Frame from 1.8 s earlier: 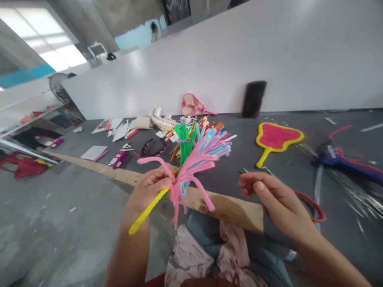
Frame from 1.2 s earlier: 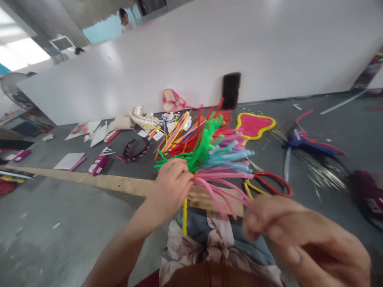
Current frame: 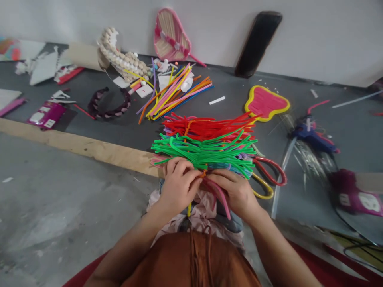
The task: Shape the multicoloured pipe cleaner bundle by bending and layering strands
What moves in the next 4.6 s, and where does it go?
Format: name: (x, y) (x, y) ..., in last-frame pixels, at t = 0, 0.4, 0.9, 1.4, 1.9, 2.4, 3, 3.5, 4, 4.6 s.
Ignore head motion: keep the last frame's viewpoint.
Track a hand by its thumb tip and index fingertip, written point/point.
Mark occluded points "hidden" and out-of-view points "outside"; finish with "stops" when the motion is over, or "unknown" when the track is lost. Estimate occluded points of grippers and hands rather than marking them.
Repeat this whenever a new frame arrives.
multicoloured pipe cleaner bundle: (205, 150) (203, 150) (201, 149) (202, 149) (202, 149) (204, 149) (197, 148) stops
left hand: (200, 177)/(201, 175) (200, 177)/(201, 179) (197, 177)/(201, 176) (180, 173)/(181, 174) (187, 181)/(192, 177) (203, 174)/(200, 164) (199, 174)/(197, 168) (198, 176)/(196, 172) (179, 181)/(181, 183) (196, 172)/(196, 173)
right hand: (211, 183)/(204, 177) (209, 184)/(202, 178) (211, 183)/(201, 177) (215, 186)/(207, 179) (214, 184)/(207, 177) (216, 185)/(211, 171) (208, 187)/(201, 183) (202, 172)/(199, 173) (200, 170)/(197, 169) (209, 184)/(205, 182)

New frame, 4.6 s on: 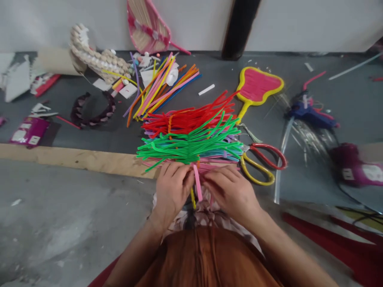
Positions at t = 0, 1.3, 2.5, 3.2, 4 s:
multicoloured pipe cleaner bundle: (190, 143) (187, 142) (186, 141) (184, 141) (183, 137)
right hand: (207, 180)/(203, 178) (216, 148)/(205, 150) (192, 161)/(194, 166) (194, 157)/(196, 161) (198, 164)/(195, 166)

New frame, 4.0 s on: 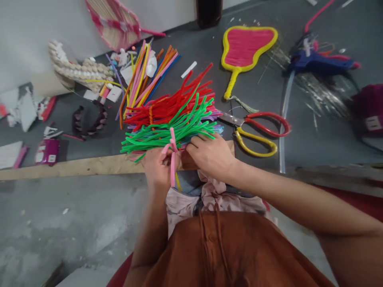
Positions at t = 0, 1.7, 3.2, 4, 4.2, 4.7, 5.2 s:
multicoloured pipe cleaner bundle: (171, 128) (169, 131) (164, 132) (162, 133) (160, 133) (162, 130) (166, 129)
right hand: (191, 151)/(190, 153) (193, 153)/(193, 153) (178, 148)/(183, 152) (176, 139)/(181, 143) (175, 140)/(181, 144) (172, 139)/(176, 141) (203, 147)/(202, 138)

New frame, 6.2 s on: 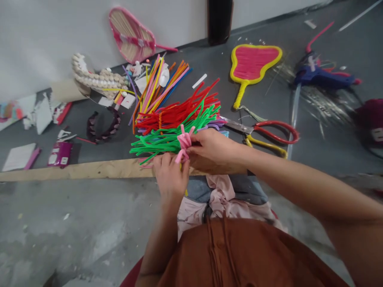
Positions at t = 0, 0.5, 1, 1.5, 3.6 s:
multicoloured pipe cleaner bundle: (177, 132) (156, 114) (165, 120) (173, 128) (183, 148)
left hand: (187, 159)/(184, 159) (155, 142)/(151, 150) (166, 148)/(166, 147) (183, 157)/(184, 152) (206, 173)/(199, 169)
right hand: (188, 149)/(190, 152) (174, 144)/(169, 142) (167, 137)/(170, 145) (183, 141)/(185, 146) (202, 160)/(198, 155)

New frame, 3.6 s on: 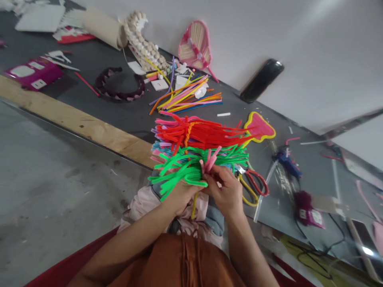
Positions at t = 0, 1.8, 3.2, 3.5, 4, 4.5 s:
multicoloured pipe cleaner bundle: (197, 155) (193, 143) (201, 145) (199, 145) (198, 145) (202, 146)
left hand: (211, 186)/(204, 180) (207, 166)/(201, 157) (210, 175)/(210, 169) (208, 174)/(207, 170) (210, 173)/(207, 172) unknown
right hand: (207, 173)/(204, 167) (209, 169)/(206, 170) (214, 174)/(209, 177) (210, 178)/(207, 177) (212, 174)/(208, 176) (217, 166)/(214, 184)

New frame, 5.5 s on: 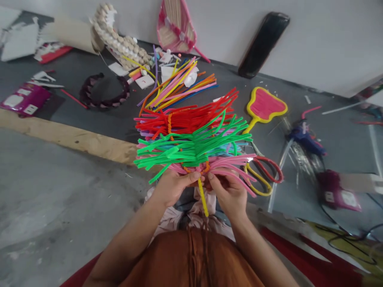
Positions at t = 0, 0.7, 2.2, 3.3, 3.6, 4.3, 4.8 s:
multicoloured pipe cleaner bundle: (194, 143) (197, 143) (192, 141) (189, 143) stops
left hand: (203, 172)/(204, 166) (207, 180)/(206, 172) (202, 173)/(201, 163) (191, 179)/(190, 181) (193, 189)/(202, 179) (193, 185)/(201, 174) (194, 184)/(199, 174)
right hand: (209, 173)/(207, 174) (209, 172)/(203, 171) (204, 172)/(204, 163) (204, 166)/(207, 168) (203, 168)/(204, 168) (207, 161)/(205, 161) (205, 159)/(204, 160)

